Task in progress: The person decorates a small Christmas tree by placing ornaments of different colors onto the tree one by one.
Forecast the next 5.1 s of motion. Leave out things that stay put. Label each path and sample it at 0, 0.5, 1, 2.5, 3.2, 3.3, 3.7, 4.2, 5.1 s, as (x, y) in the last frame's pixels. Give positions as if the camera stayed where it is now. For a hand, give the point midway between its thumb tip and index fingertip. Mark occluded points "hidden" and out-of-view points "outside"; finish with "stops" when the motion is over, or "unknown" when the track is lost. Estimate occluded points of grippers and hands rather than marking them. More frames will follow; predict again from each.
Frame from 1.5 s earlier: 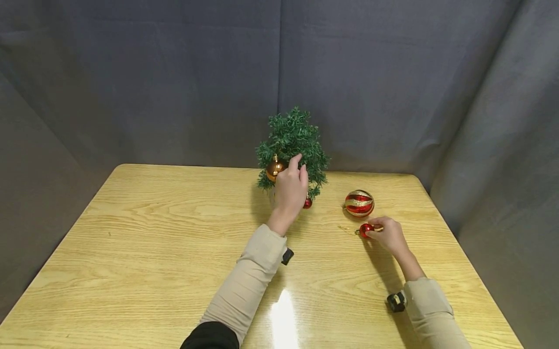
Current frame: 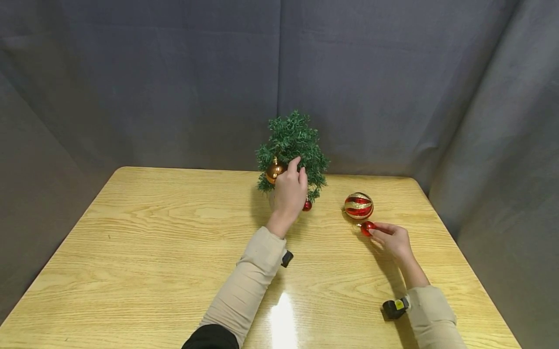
shiny red ball ornament: (368, 229) (361, 217) (353, 206) (334, 181) (328, 179) (328, 179) (327, 181) (326, 186) (317, 195)
left hand: (303, 162) (303, 162) (302, 162) (303, 163) (312, 175) (312, 175) (314, 175) (311, 172) (314, 170)
right hand: (366, 224) (361, 215) (353, 205) (338, 182) (332, 179) (332, 179) (332, 180) (330, 186) (321, 195)

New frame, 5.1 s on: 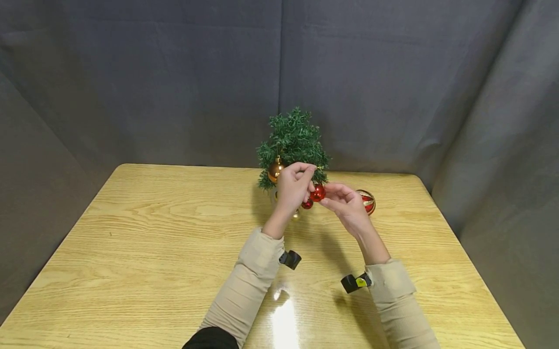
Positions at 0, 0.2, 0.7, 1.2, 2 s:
right hand: (322, 193) (320, 194) (314, 178) (311, 171) unknown

